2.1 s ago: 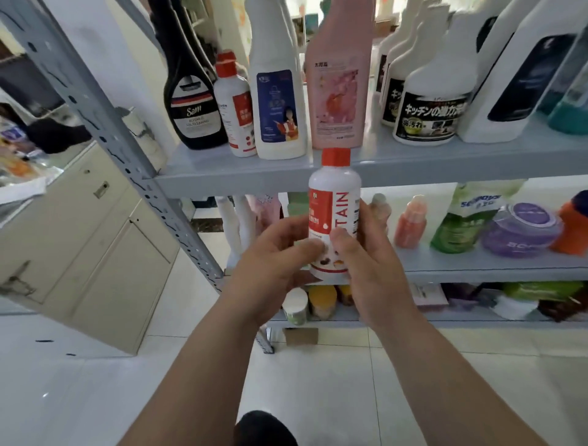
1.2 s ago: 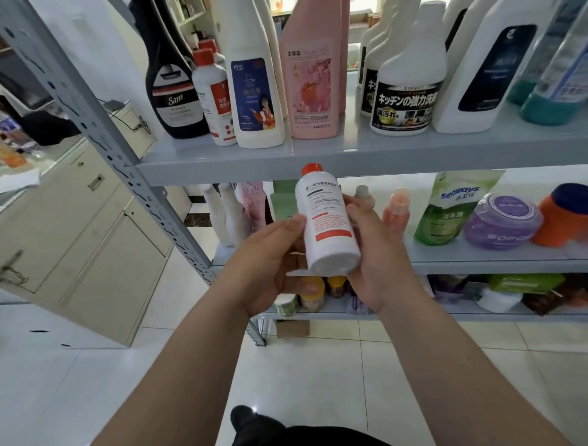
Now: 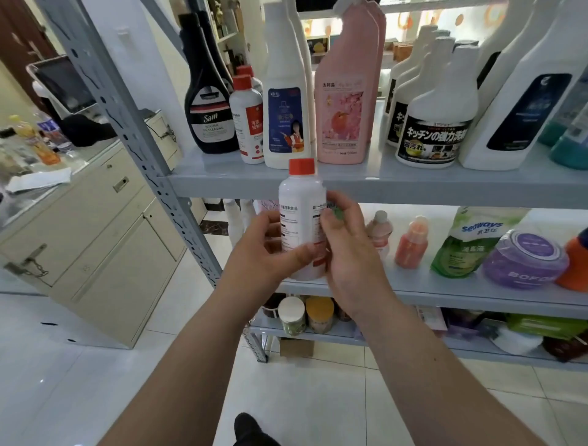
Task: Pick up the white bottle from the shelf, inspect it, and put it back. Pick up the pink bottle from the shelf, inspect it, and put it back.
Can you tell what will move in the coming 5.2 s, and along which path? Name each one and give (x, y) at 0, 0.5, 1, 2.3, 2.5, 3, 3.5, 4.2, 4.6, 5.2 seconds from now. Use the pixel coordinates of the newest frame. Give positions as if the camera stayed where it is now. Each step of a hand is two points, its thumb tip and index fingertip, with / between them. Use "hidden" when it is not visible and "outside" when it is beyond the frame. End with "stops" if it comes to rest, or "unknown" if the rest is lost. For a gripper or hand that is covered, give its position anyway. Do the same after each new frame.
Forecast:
small white bottle with red cap: (302, 219) (236, 144) (244, 129) (245, 121) stops
tall white bottle with blue label: (286, 97) (286, 97) (287, 96) (299, 118) (312, 123) (334, 181) (338, 204) (354, 219) (346, 229) (385, 201)
left hand: (320, 247)/(298, 217) (253, 163)/(231, 145) (258, 148)/(234, 128) (246, 132)/(269, 149) (263, 135)/(283, 143) (294, 187)/(333, 202) (304, 214)/(335, 226) (325, 231)/(352, 247) (364, 249)/(379, 271) (352, 240)/(355, 243)
right hand: (322, 206)/(318, 191) (276, 142)/(286, 115) (273, 108)/(286, 49) (292, 109)/(310, 69) (308, 111)/(318, 81) (320, 191)/(345, 142) (352, 196)/(355, 149) (387, 208)/(377, 173) (380, 225)/(375, 172) (407, 192)/(379, 187)

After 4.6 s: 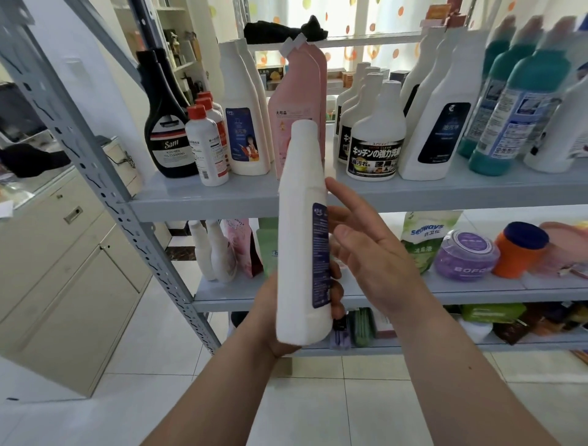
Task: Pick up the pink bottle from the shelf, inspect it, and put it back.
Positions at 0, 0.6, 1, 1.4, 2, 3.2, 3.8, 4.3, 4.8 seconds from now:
tall white bottle with blue label: (304, 237) (336, 210) (288, 193) (185, 150) (150, 132) (164, 126) stops
tall white bottle with blue label: (243, 114) (243, 114) (243, 114) (243, 114) (246, 108) (250, 129) (270, 204) (269, 240) (210, 274)
left hand: (321, 254)/(335, 272) (308, 246)/(312, 249) (265, 235)/(270, 225) (204, 208)/(185, 182) (164, 178)/(143, 155) (180, 198)/(159, 164) (224, 229)/(252, 243) (230, 260)/(255, 259) (168, 287)/(193, 300)
right hand: (331, 230)/(322, 186) (353, 201)/(331, 199) (303, 194)/(310, 163) (204, 162)/(203, 128) (210, 126)/(239, 74) (229, 151)/(242, 113) (271, 211)/(273, 178) (228, 261)/(260, 211) (187, 271)/(181, 258)

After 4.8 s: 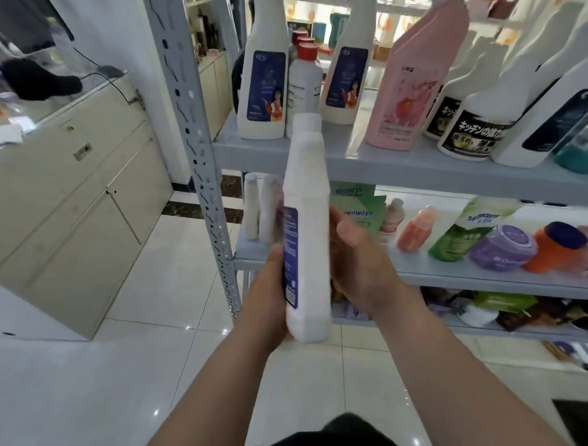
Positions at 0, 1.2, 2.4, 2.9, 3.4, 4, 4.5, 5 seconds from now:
tall white bottle with blue label: (307, 232) (241, 243) (291, 191) (393, 99) (411, 77) (416, 74) (423, 85) (362, 73)
tall white bottle with blue label: (348, 60) (348, 60) (348, 60) (348, 60) (346, 63) (350, 77) (352, 67) (278, 121)
left hand: (287, 239)/(312, 255) (257, 253)/(283, 272) (274, 238)/(268, 217) (348, 128)/(367, 119) (372, 17)/outside (381, 54)/(359, 22) (390, 41)/outside (293, 67)/(278, 15)
right hand: (322, 224)/(298, 210) (242, 224)/(255, 177) (298, 179)/(297, 176) (397, 78)/(409, 59) (404, 68)/(436, 38) (405, 69)/(441, 38) (414, 73)/(448, 52) (347, 64)/(376, 45)

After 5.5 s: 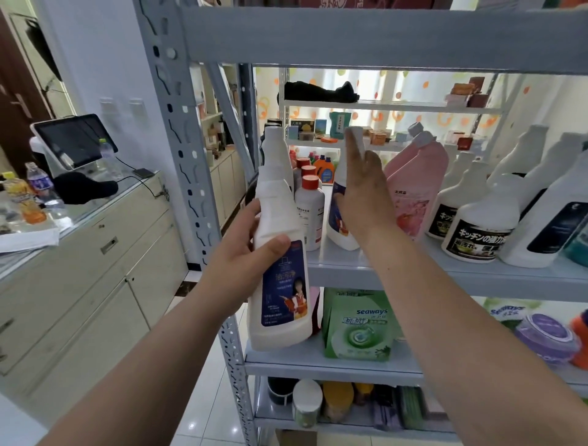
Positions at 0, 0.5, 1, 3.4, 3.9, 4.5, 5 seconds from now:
tall white bottle with blue label: (345, 193) (344, 184) (341, 176) (345, 172) stops
tall white bottle with blue label: (279, 262) (291, 264) (286, 262) hidden (277, 396) (280, 376) (288, 350)
left hand: (287, 237)/(274, 200) (303, 238)/(288, 207) (295, 236)/(286, 209) unknown
right hand: (347, 194)/(350, 130) (353, 177)/(349, 151) (349, 178)/(344, 148) unknown

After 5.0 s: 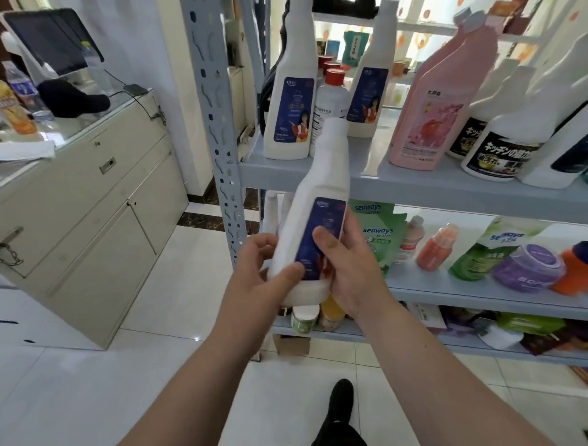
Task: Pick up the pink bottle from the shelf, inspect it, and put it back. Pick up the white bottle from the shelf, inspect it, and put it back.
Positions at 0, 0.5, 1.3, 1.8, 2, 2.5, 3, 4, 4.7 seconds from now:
tall white bottle with blue label: (291, 87) (291, 87) (289, 92) (288, 95) (289, 94) (296, 86) (383, 107) (377, 96) (377, 96)
tall white bottle with blue label: (314, 221) (344, 174) (369, 101) (368, 99) (369, 92) (367, 79) stops
left hand: (304, 266)/(286, 241) (311, 207)/(321, 195) (294, 108)/(275, 78) (289, 111)/(273, 82) (293, 116)/(275, 83) (299, 123)/(285, 79) (372, 137)/(375, 95) (347, 203)/(351, 167) (385, 203)/(368, 166)
right hand: (313, 230)/(318, 201) (339, 182)/(360, 148) (355, 110)/(390, 75) (378, 104)/(372, 45) (393, 74)/(380, 55) (372, 108)/(374, 62) (385, 104)/(406, 72) (396, 116)/(406, 82) (417, 134)/(440, 120)

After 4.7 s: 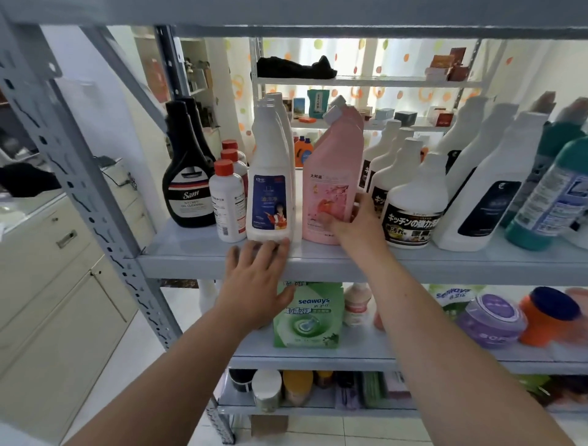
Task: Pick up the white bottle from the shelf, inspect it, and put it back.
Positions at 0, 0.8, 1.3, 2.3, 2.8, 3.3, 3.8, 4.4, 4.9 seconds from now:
pink angled-neck bottle: (333, 179) (312, 321) (415, 376) outside (502, 426) (505, 399) (462, 336) (422, 200) (414, 195)
left hand: (294, 285)/(280, 243) (287, 320)/(318, 340) (364, 374)/(378, 380) (451, 421)/(466, 417) unknown
right hand: (315, 213)/(343, 194) (325, 339)/(306, 311) (379, 413)/(406, 347) (444, 382)/(425, 384) (482, 402)/(482, 363) (503, 384)/(472, 354) (435, 306)/(423, 328) (411, 208)/(437, 181) (404, 205)/(431, 181)

